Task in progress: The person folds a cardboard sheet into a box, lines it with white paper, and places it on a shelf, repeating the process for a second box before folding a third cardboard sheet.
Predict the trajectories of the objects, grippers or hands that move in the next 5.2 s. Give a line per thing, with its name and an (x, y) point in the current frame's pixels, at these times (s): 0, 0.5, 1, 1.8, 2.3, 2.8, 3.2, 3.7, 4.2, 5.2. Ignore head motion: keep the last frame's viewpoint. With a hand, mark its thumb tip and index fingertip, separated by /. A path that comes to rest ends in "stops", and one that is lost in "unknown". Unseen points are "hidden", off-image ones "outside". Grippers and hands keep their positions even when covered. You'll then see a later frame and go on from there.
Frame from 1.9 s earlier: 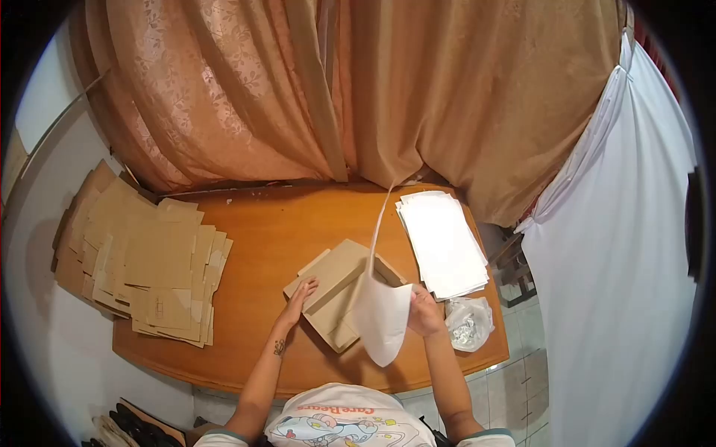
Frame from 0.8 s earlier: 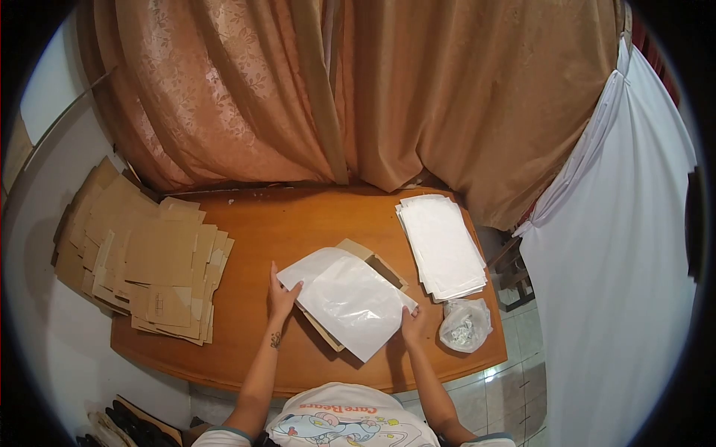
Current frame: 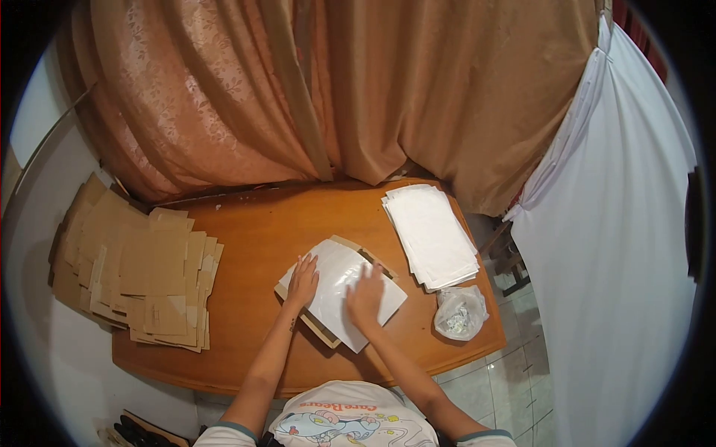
brown cardboard shoe box: (335, 297) (337, 281) (336, 273) (343, 283) (354, 284) (346, 286) (340, 289) (350, 323) (385, 312) (366, 340)
small silica gel packet: hidden hidden hidden hidden hidden hidden (420, 303) (400, 282) hidden hidden
left hand: (318, 274)/(314, 257) (325, 285)/(325, 267) (322, 292)/(327, 270) (319, 301)/(326, 276) (309, 308)/(298, 284) (309, 319)/(283, 305) (309, 325)/(299, 313) (303, 322)/(300, 312) (280, 268)/(289, 263) (337, 357)/(318, 352)
right hand: (348, 287)/(367, 265) (326, 293)/(345, 276) (328, 294)/(346, 279) (343, 311)/(349, 292) (456, 320)/(459, 314) (455, 333)/(461, 328) (417, 305)/(423, 302) (395, 282)/(400, 276) (401, 249)/(386, 250) (379, 343)/(379, 332)

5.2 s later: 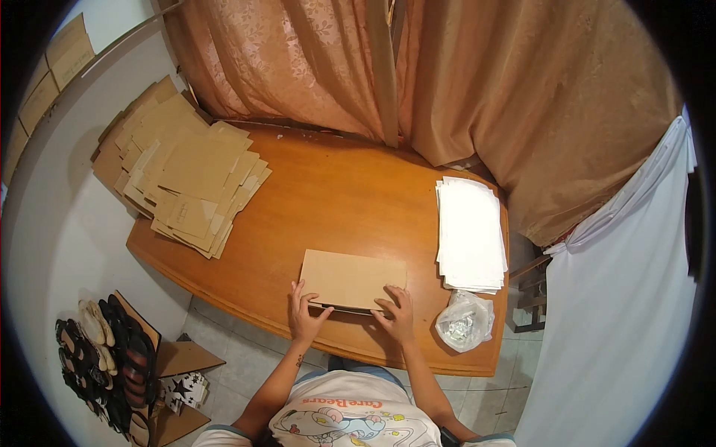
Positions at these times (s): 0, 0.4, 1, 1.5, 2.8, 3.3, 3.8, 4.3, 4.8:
brown cardboard shoe box: (352, 283) (351, 273) (312, 258) (267, 231) hidden hidden hidden hidden hidden
left hand: (331, 309)/(315, 297) (321, 297)/(311, 287) (306, 277)/(298, 275) (288, 280)/(258, 264) unknown
right hand: (375, 312)/(380, 301) (400, 287)/(401, 279) (356, 271)/(352, 260) (310, 252)/(307, 234) unknown

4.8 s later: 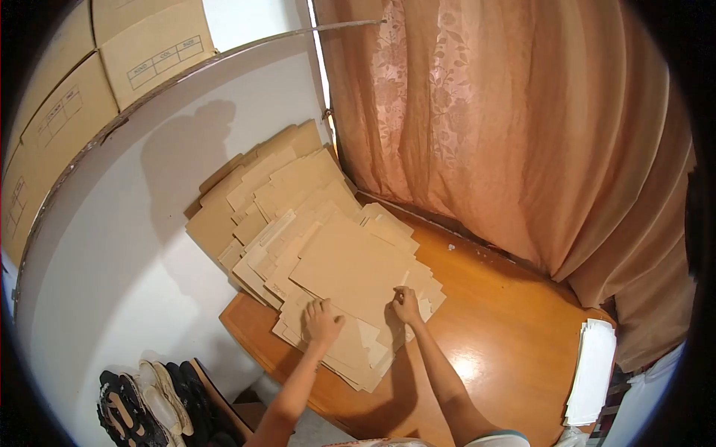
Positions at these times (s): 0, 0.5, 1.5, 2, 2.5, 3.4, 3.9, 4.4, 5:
brown cardboard shoe box: (354, 274) (354, 277) (466, 386) (512, 410) (524, 417) (518, 413) (518, 418) (517, 419) (525, 416)
left hand: (341, 319)/(328, 299) (360, 329)/(330, 301) (430, 393)/(428, 376) (480, 400)/(474, 395) (509, 420)/(481, 400) (484, 415)/(480, 402) (496, 436)/(492, 412) (489, 427)/(483, 406) (505, 424)/(503, 402)
right hand: (395, 299)/(396, 286) (384, 304)/(398, 288) (510, 388)/(516, 371) (551, 432)/(551, 431) (554, 430)/(563, 417) (541, 425)/(542, 422) (538, 426)/(541, 423) (537, 425)/(540, 422) (544, 435)/(548, 428)

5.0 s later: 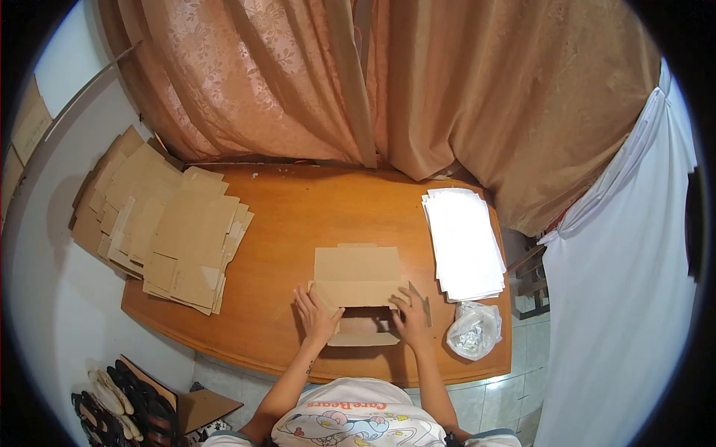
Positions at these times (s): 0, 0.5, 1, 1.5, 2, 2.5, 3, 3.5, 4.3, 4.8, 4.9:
brown cardboard shoe box: (360, 297) (360, 294) (359, 294) (359, 293) (354, 293) (352, 288) (353, 288) (357, 286) (357, 313) (342, 278) (343, 278)
left hand: (340, 310)/(311, 284) (356, 307)/(353, 279) (358, 305)/(352, 279) (344, 303)/(338, 279) (323, 336)/(304, 301) (322, 310)/(300, 288) (323, 312)/(301, 289) (315, 328)/(307, 301) (316, 293)/(304, 264) (335, 313)/(320, 289) (333, 316)/(321, 289)
right hand: (392, 313)/(390, 304) (391, 320)/(396, 298) (390, 323)/(388, 307) (395, 319)/(399, 305) (386, 328)/(405, 295) (380, 311)/(408, 292) (380, 311)/(405, 289) (389, 323)/(410, 285) (414, 300)/(419, 294) (384, 322)/(382, 328) (412, 303)/(415, 297)

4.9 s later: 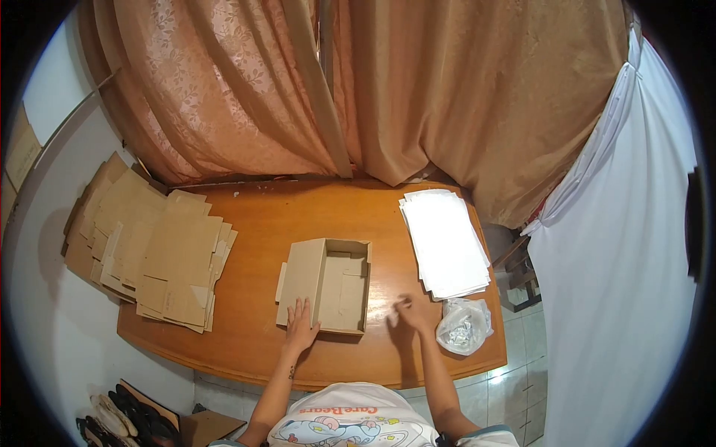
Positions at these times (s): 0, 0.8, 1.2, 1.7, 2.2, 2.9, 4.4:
white lining paper sheet: (445, 242) (444, 240) (433, 246) (431, 253) (431, 253) (431, 253) (384, 294)
right hand: (397, 304)/(399, 299) (441, 279)/(439, 272) (417, 291)/(410, 287) (403, 317)/(412, 295) (411, 314)/(414, 297) (412, 314)/(412, 298) (401, 300)/(387, 307)

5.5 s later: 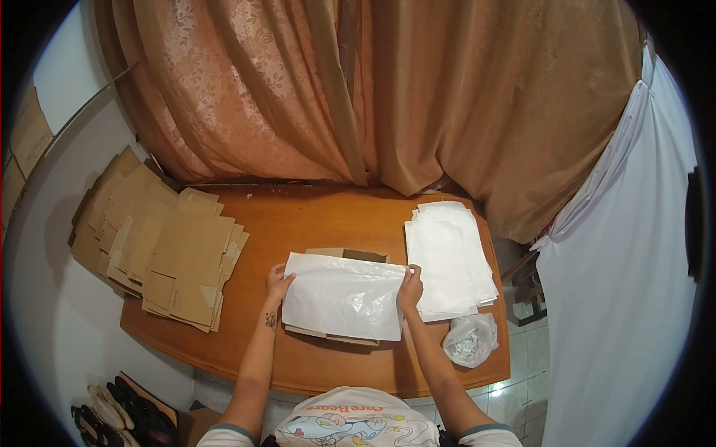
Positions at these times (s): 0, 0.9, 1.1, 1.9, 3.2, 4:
brown cardboard shoe box: (339, 297) (339, 281) (338, 277) (340, 275) (373, 296) (349, 294)
small silica gel packet: hidden hidden hidden hidden (462, 346) (391, 309)
left hand: (295, 275)/(285, 264) (330, 293)/(325, 276) (336, 295)/(331, 277) (338, 294)/(335, 276) (340, 298)/(341, 278) (315, 311)/(302, 292)
right hand: (408, 269)/(410, 266) (340, 299)/(344, 281) (344, 302)/(348, 284) (340, 309)/(342, 289) (458, 350)/(462, 345) (394, 311)/(400, 302)

